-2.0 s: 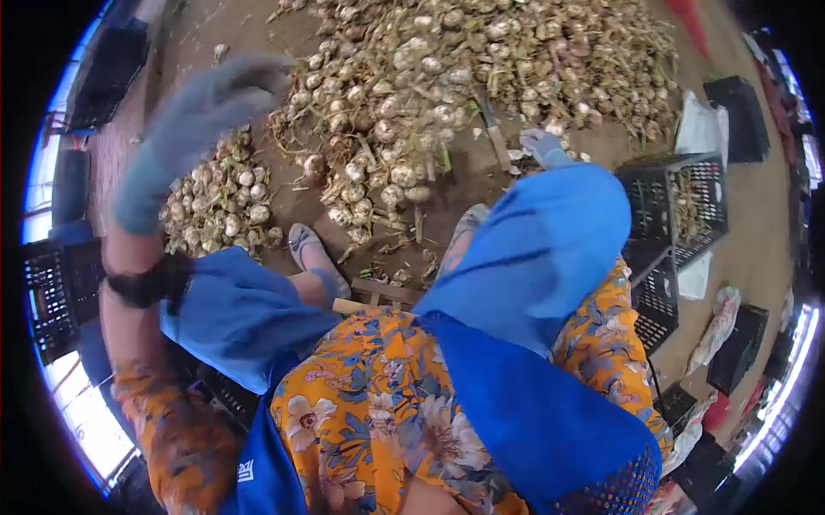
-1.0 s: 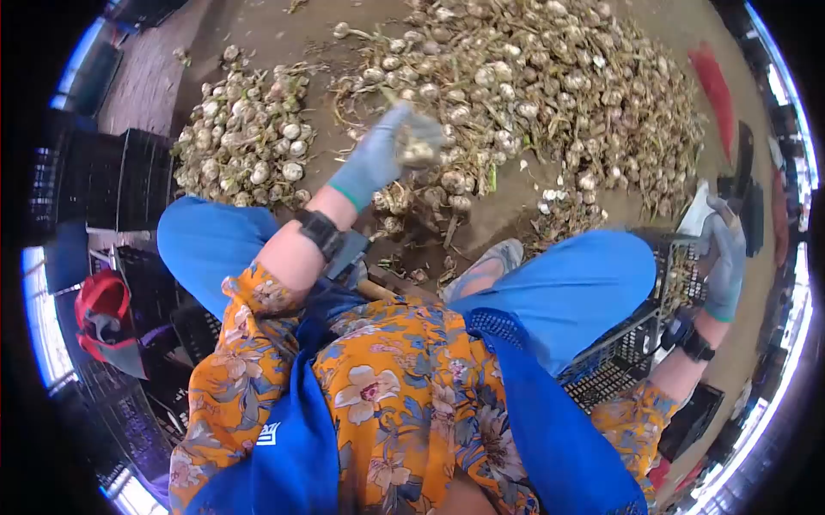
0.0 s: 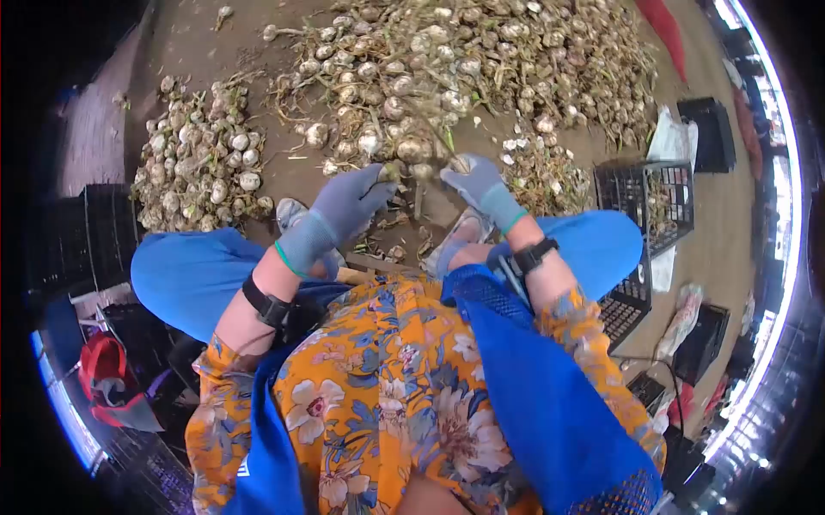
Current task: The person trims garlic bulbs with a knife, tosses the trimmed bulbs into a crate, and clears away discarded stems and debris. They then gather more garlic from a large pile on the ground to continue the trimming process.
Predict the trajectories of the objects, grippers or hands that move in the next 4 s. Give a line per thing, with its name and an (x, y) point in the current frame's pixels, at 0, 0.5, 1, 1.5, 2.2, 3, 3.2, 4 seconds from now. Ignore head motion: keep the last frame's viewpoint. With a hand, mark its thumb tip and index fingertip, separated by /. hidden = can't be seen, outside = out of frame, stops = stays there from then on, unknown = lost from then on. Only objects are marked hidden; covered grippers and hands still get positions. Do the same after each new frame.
knife with wooden handle: (438, 139) (429, 135) (372, 179) (380, 180) (414, 132) (406, 139) (380, 167) (379, 185)
garlic bulb: (385, 180) (391, 160) (373, 161) (375, 165) hidden hidden hidden hidden
garlic bulb: hidden hidden hidden hidden (340, 182) (372, 111) (372, 142) (378, 168)
left hand: (389, 190)/(387, 178) (407, 193)/(400, 133) (392, 198)/(380, 150) (392, 195)/(378, 161) (326, 164)/(318, 171) (376, 128)/(370, 91) (382, 181)/(385, 124) (391, 201)/(394, 178)
right hand: (442, 173)/(451, 172) (415, 173)/(411, 178) (410, 195)/(415, 183) (407, 191)/(411, 176) (428, 155)/(439, 150) (429, 170)/(443, 162) (425, 185)/(429, 172) (415, 195)/(417, 180)

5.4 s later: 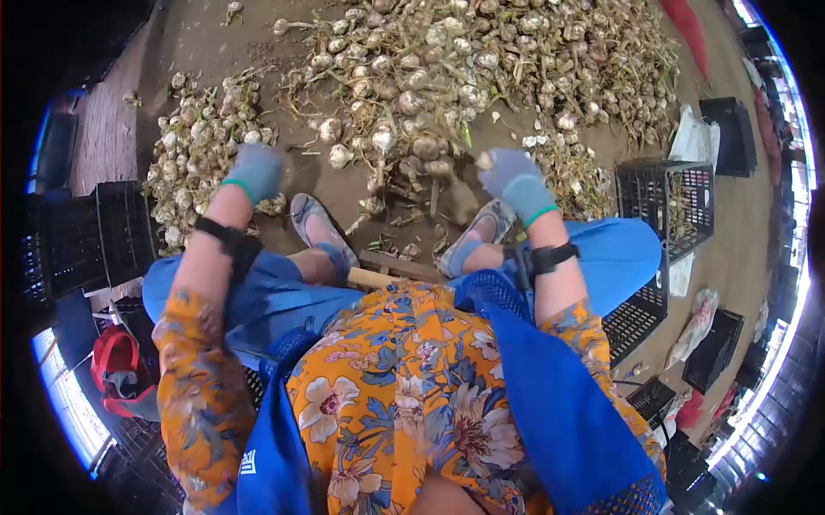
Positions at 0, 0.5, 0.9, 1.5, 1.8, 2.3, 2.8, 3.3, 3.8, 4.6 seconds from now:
knife with wooden handle: (469, 149) (417, 151) (430, 153) (447, 127) (401, 186) (399, 177) (437, 133) (415, 135) (367, 190) (376, 184)
garlic bulb: (340, 156) (352, 179) (395, 173) (431, 175) (390, 161) (391, 164) hidden hidden hidden hidden
garlic bulb: (330, 130) (330, 130) (330, 130) (330, 130) (330, 130) (330, 130) (330, 130) (337, 128) (372, 160) hidden
left hand: (280, 184)/(274, 174) (349, 174)/(347, 170) (399, 185)/(392, 173) (445, 210)/(432, 142) (403, 193)/(394, 143) (414, 197)/(397, 158) (242, 127)/(219, 137) (345, 143)/(329, 113) (390, 187)/(377, 136) (388, 207)/(390, 200)
right hand: (484, 173)/(491, 166) (447, 179)/(453, 173) (437, 174)/(446, 169) (437, 158)/(429, 174) (443, 199)/(450, 184) (432, 181)/(436, 174) (454, 159)/(465, 149) (438, 164)/(448, 153) (410, 188)/(414, 175) (419, 188)/(424, 179)

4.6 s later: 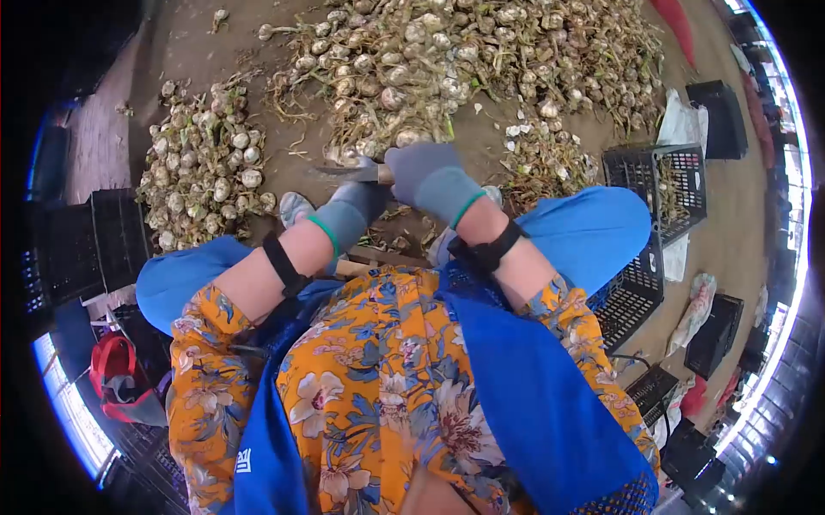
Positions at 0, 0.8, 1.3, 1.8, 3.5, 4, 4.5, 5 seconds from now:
knife with wooden handle: (357, 174) (415, 129) (366, 144) (429, 85) (421, 126) (433, 135) (433, 110) (368, 171)
garlic bulb: hidden (360, 150) (368, 170) (389, 152) hidden hidden hidden hidden
garlic bulb: hidden hidden hidden hidden (369, 154) (378, 164) (401, 152) (373, 148)
left hand: (372, 198)/(375, 192) (354, 139)/(353, 136) (374, 151)/(380, 153) (403, 166)/(398, 152) (363, 135)/(371, 135) (376, 153)/(388, 143) (417, 180)/(410, 129) (390, 181)/(378, 134)
right hand: (399, 176)/(404, 167) (444, 153)/(453, 146) (405, 155)/(413, 150) (409, 136)/(407, 139) (436, 149)/(447, 143) (436, 162)/(444, 152) (424, 157)/(411, 166) (419, 180)/(424, 168)

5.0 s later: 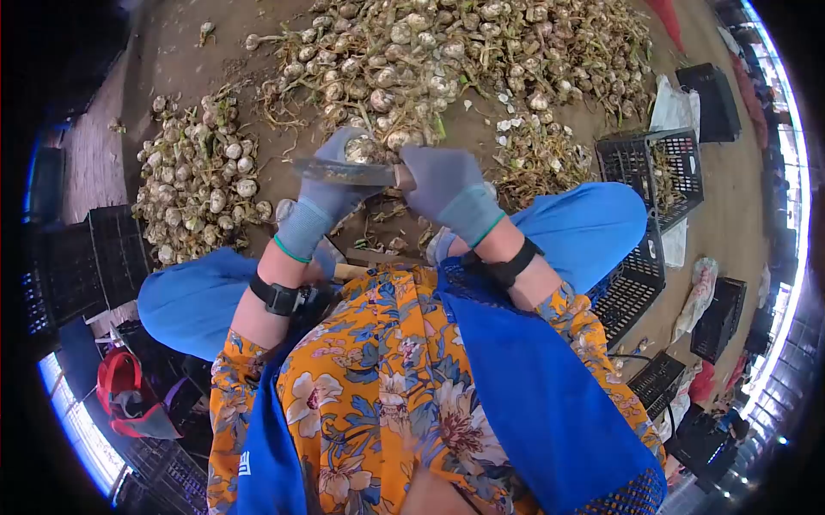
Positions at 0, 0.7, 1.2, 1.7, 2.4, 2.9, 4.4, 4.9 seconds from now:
knife with wooden handle: (358, 174) (428, 116) (409, 127) (369, 148) (401, 90) (402, 123) (439, 111) (408, 118)
garlic bulb: (362, 151) (191, 164) hidden hidden hidden hidden hidden hidden
garlic bulb: hidden hidden (350, 202) (373, 209) (377, 162) (364, 142) hidden hidden
garlic bulb: hidden hidden hidden hidden hidden hidden (348, 204) (348, 143)
left hand: (382, 182)/(366, 137) (218, 144)/(227, 142) (349, 193)/(349, 163) (381, 182)/(392, 173) (383, 183)/(379, 179) (385, 168)/(367, 113) (269, 160)/(240, 164) (360, 157)/(354, 136)
right hand: (410, 179)/(414, 167) (447, 139)/(454, 140) (430, 153)/(439, 146) (407, 170)/(411, 160) (400, 145)/(392, 146) (400, 155)/(395, 169) (449, 134)/(460, 130) (429, 146)/(439, 139)

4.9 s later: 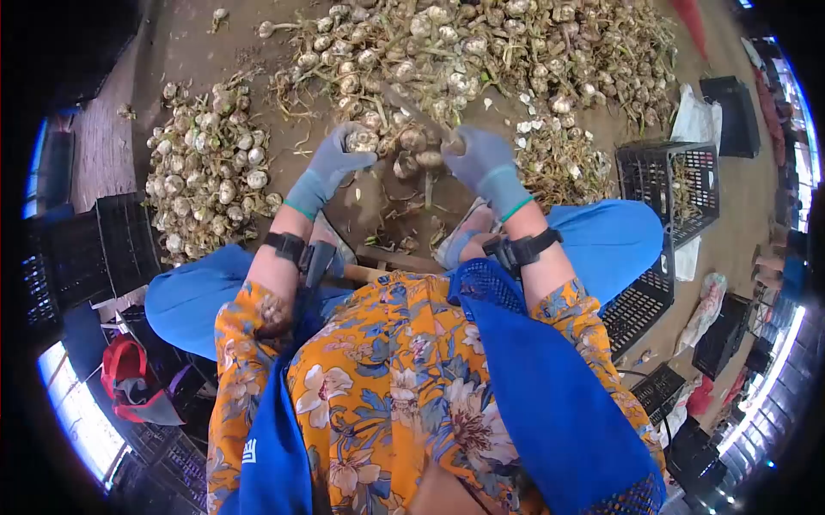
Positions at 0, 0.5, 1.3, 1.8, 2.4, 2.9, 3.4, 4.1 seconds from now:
knife with wooden handle: (425, 120) (413, 165) (534, 144) (481, 159) (482, 140) (420, 160) (482, 100) (392, 176)
garlic bulb: (361, 143) (468, 128) hidden hidden hidden hidden hidden hidden
garlic bulb: hidden hidden (412, 172) (408, 169) (400, 162) (400, 200) (411, 161) (404, 150)
left hand: (373, 158)/(368, 135) (454, 112)/(466, 104) (419, 173)/(419, 160) (418, 207)/(435, 197) (408, 139)/(420, 130) (412, 182)/(419, 180) (433, 186)/(432, 147) (413, 186)/(409, 133)
right hand: (446, 150)/(457, 144) (463, 207)/(471, 178) (517, 152)/(517, 152) (487, 167)/(492, 166) (473, 159)/(480, 155) (450, 183)/(451, 169) (453, 144)/(448, 159) (445, 193)/(451, 176)

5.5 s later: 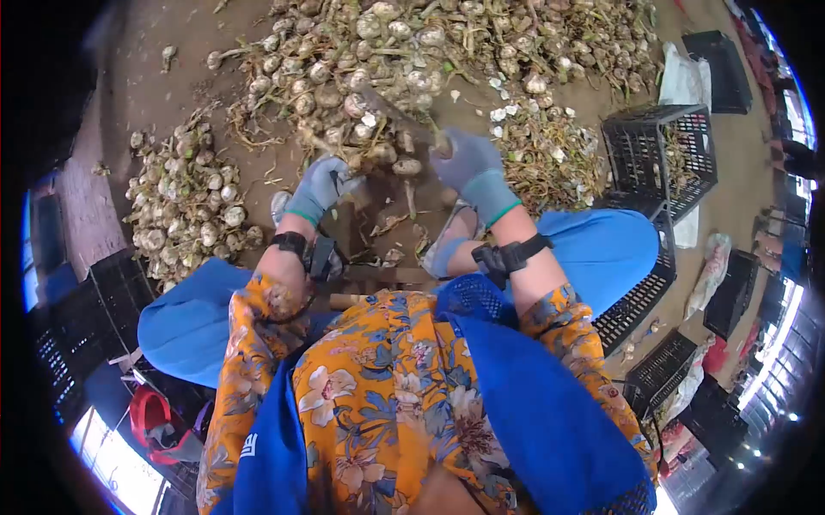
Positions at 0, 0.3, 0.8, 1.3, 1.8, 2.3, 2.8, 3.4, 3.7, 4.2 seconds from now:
knife with wooden handle: (406, 122) (364, 157) (381, 142) (388, 130) (351, 208) (392, 163) (426, 130) (390, 139) (351, 173) (400, 143)
garlic bulb: (351, 180) (346, 190) (361, 196) (356, 192) (353, 192) (361, 211) hidden hidden hidden hidden
garlic bulb: hidden hidden hidden hidden hidden hidden (330, 140) (333, 200) (350, 219) (370, 193)
left hand: (340, 159)/(347, 156) (344, 164)/(350, 159) (369, 205)/(358, 195) (380, 215)/(370, 170) (372, 233)/(352, 181) (389, 230)/(364, 186) (274, 151)/(270, 141) (324, 178)/(332, 181) (354, 189)/(361, 176) (384, 197)/(372, 186)
right hand: (431, 154)/(442, 144) (400, 178)/(408, 166) (377, 190)/(385, 186) (394, 190)/(393, 191) (407, 219)/(404, 201) (433, 179)/(432, 169) (432, 155)/(442, 151) (419, 169)/(430, 165) (396, 191)/(402, 177) (386, 181)/(390, 175)

